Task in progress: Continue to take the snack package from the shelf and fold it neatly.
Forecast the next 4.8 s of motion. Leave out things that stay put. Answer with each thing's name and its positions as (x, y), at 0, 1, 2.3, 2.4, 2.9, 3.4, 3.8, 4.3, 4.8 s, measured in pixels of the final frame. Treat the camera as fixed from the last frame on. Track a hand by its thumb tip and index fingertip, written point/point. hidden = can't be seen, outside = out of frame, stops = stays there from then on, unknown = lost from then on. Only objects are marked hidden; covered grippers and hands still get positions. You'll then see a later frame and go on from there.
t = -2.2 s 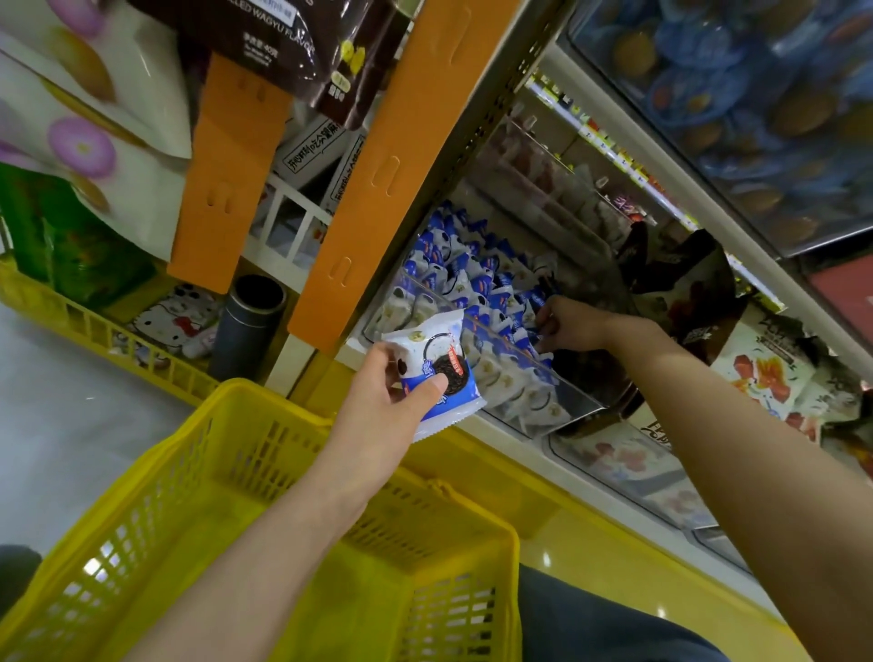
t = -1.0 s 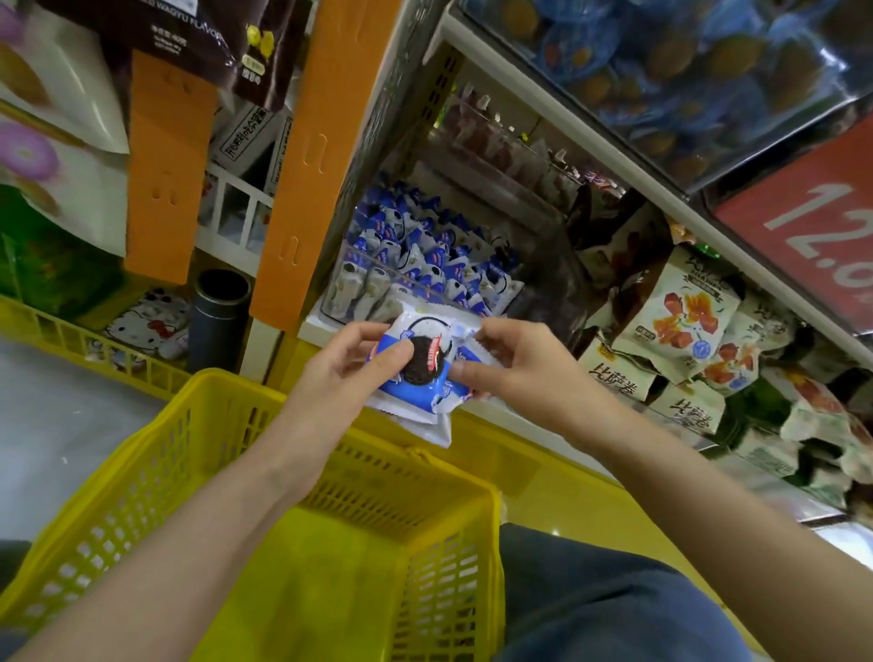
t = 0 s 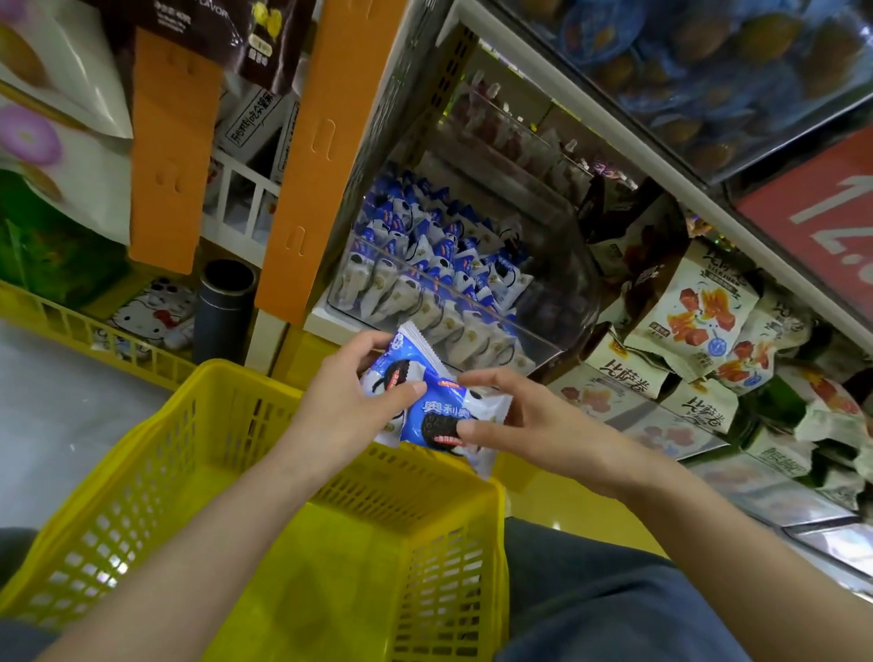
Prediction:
blue and white Oreo cookie packet: (457, 422) (502, 280) (517, 287) stops
blue and white Oreo cookie packet: (400, 374) (396, 356) (410, 482) (404, 487) (404, 481) (398, 495) (415, 436) (414, 498) (412, 489)
left hand: (425, 382)/(414, 345) (395, 340)/(398, 316) (420, 461)/(421, 449) (414, 447)/(411, 457) (403, 434)/(413, 448) (405, 444)/(411, 461) (398, 427)/(399, 416) (408, 448)/(416, 455) (399, 446)/(396, 443)
right hand: (453, 422)/(447, 376) (496, 282)/(509, 288) (426, 463)/(423, 451) (418, 470)/(416, 452) (422, 447)/(417, 454) (411, 453)/(410, 456) (444, 441)/(443, 436) (414, 451)/(422, 453) (422, 449)/(424, 454)

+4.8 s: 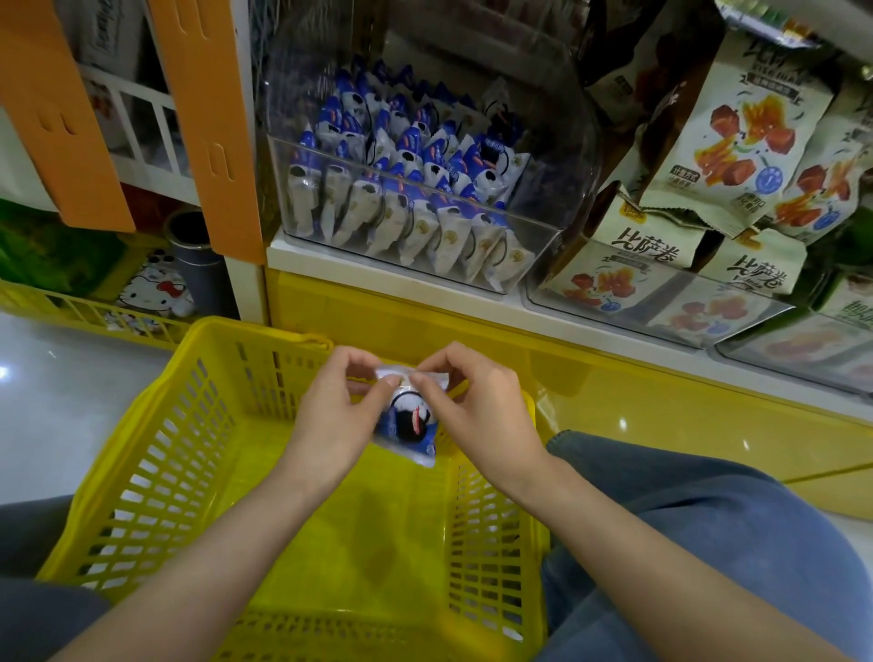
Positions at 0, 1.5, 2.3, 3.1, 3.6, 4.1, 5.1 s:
blue and white Oreo cookie packet: (409, 414) (398, 392) (362, 375) (413, 378) (407, 338) (518, 93) (502, 180)
left hand: (392, 372)/(386, 370) (391, 369)/(416, 381) (374, 360)/(398, 367) (402, 358)/(415, 357) (390, 336)/(400, 329) (401, 153)/(400, 124) (377, 164)/(378, 175)
right hand: (411, 371)/(415, 376) (418, 365)/(407, 359) (364, 406)/(373, 347) (431, 328)/(419, 353) (419, 339)/(412, 324) (524, 99)/(535, 62) (484, 162)/(508, 170)

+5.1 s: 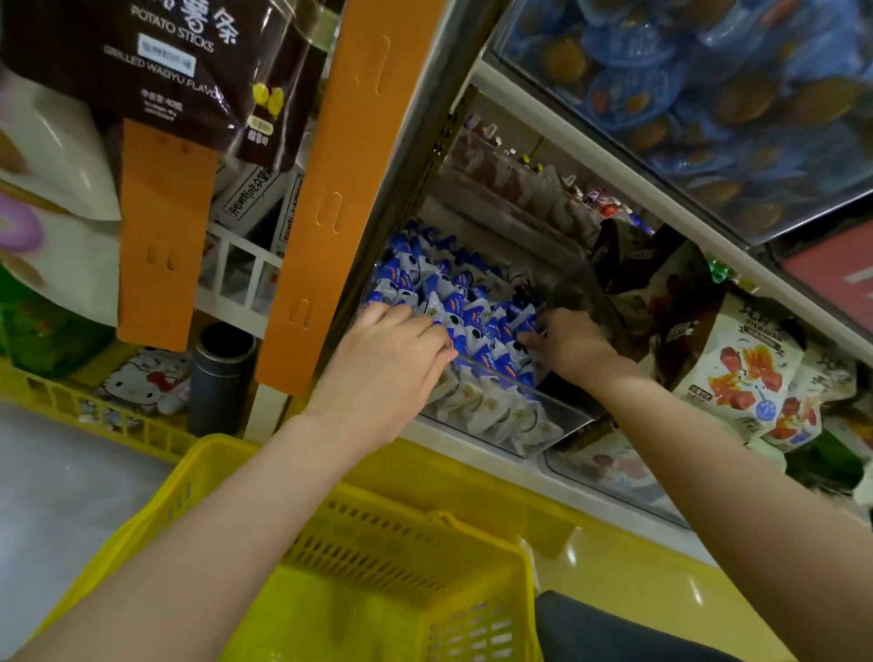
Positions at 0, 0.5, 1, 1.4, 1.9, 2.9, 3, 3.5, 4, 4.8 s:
blue and white Oreo cookie packet: hidden hidden (399, 246) (419, 252) (492, 374) (417, 558) (417, 557) (407, 513) (434, 566) (422, 536)
left hand: (454, 348)/(441, 347) (448, 341)/(432, 343) (429, 338)/(417, 348) (430, 339)/(418, 346) (441, 364)/(458, 372) (420, 497)/(437, 508) (425, 494)/(441, 506) (396, 470)/(394, 476) (431, 503)/(439, 533) (430, 505)/(433, 501)
right hand: (516, 333)/(534, 341) (498, 292)/(500, 288) (394, 249)/(407, 253) (423, 237)/(431, 238) (516, 360)/(523, 349) (429, 511)/(431, 515) (431, 506)/(434, 509) (408, 562)/(414, 531) (434, 514)/(436, 522) (429, 518)/(420, 484)

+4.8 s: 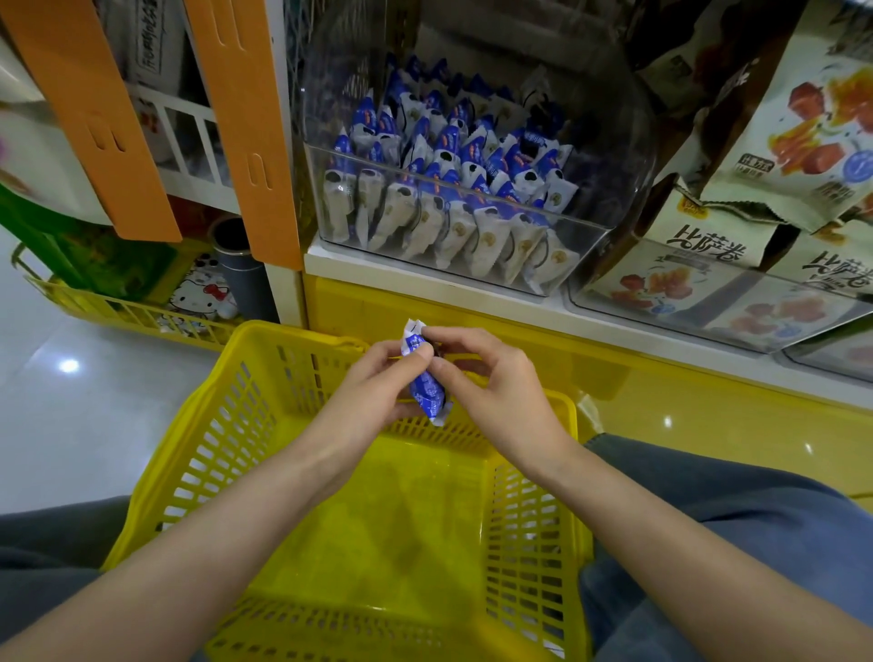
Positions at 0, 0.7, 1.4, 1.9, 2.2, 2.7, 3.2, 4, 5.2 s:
blue and white Oreo cookie packet: (424, 374) (412, 375) (419, 345) (426, 358) (425, 372) (407, 333) (338, 236) (331, 204) (360, 248)
blue and white Oreo cookie packet: hidden hidden hidden hidden hidden hidden hidden (398, 77) (392, 309)
left hand: (428, 345)/(437, 345) (429, 354)/(418, 342) (402, 329)/(410, 337) (420, 327)/(428, 334) (422, 322)/(438, 335) (410, 313)/(420, 307) (334, 219)/(335, 204) (324, 194)/(320, 171) (386, 251)/(409, 238)
right hand: (428, 357)/(415, 328) (431, 357)/(415, 340) (423, 350)/(417, 332) (430, 337)/(444, 330) (425, 339)/(434, 327) (420, 325)/(414, 317) (414, 76)/(412, 60) (414, 65)/(421, 68) (385, 265)/(390, 231)

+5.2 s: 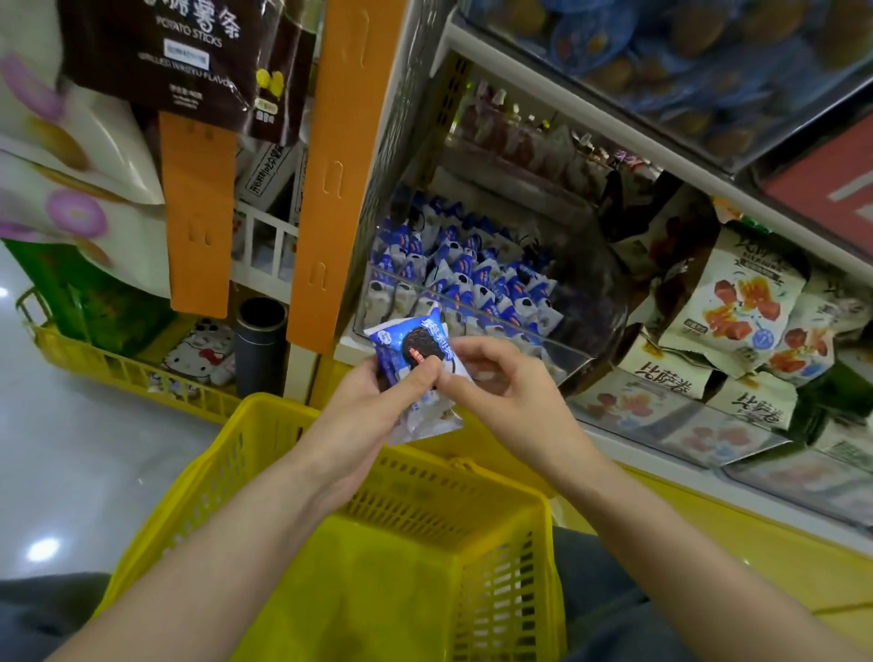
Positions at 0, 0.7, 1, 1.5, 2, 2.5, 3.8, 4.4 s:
blue and white Oreo cookie packet: (412, 355) (442, 196) (426, 222) (419, 231) hidden hidden hidden hidden
blue and white Oreo cookie packet: (431, 407) (394, 333) (391, 333) (394, 333) (409, 360) (424, 444) (440, 467) (436, 503)
left hand: (441, 363)/(446, 349) (402, 318)/(400, 296) (400, 318)/(398, 296) (402, 320)/(397, 295) (415, 343)/(418, 318) (430, 396)/(433, 409) (428, 422)/(437, 429) (429, 449)/(440, 462)
right hand: (431, 371)/(433, 342) (444, 188)/(452, 202) (412, 232)/(430, 231) (410, 224)/(418, 228) (460, 268)/(451, 262) (436, 414)/(434, 411) (430, 431)/(432, 422) (434, 450)/(440, 458)

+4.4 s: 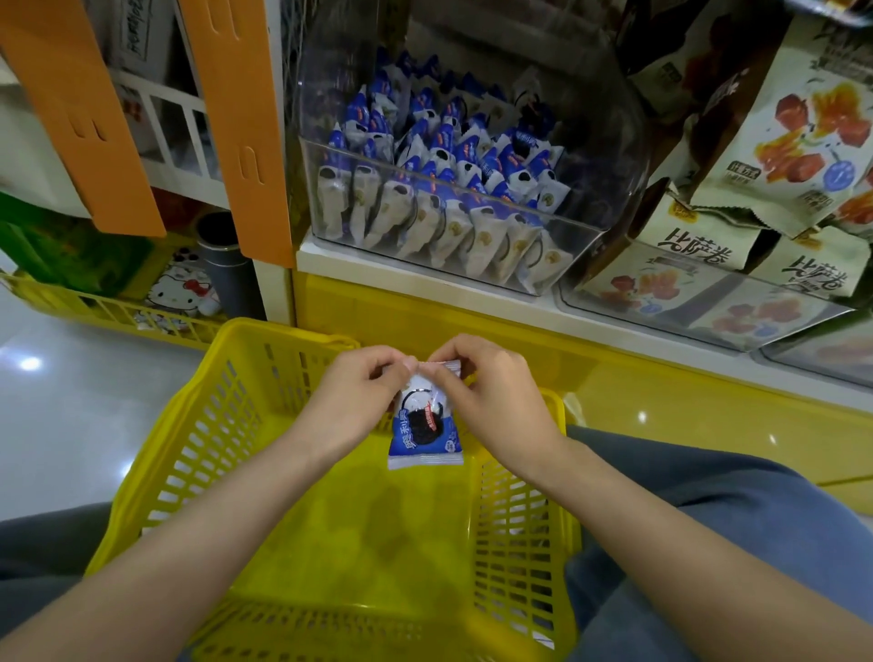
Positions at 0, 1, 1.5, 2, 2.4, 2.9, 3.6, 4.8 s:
blue and white Oreo cookie packet: (426, 415) (440, 362) (453, 367) (437, 378) (426, 397) (444, 379) (411, 390) (322, 218)
left hand: (415, 359)/(427, 372) (422, 356)/(420, 328) (443, 380)/(444, 354) (422, 361)/(419, 356) (421, 359)/(416, 368) (421, 370)/(442, 343) (410, 334)/(428, 353) (327, 206)/(315, 181)
right hand: (418, 359)/(426, 367) (446, 356)/(431, 346) (441, 360)/(448, 348) (423, 376)/(438, 361) (409, 405)/(423, 375) (440, 372)/(439, 358) (428, 349)/(425, 352) (435, 58)/(430, 45)

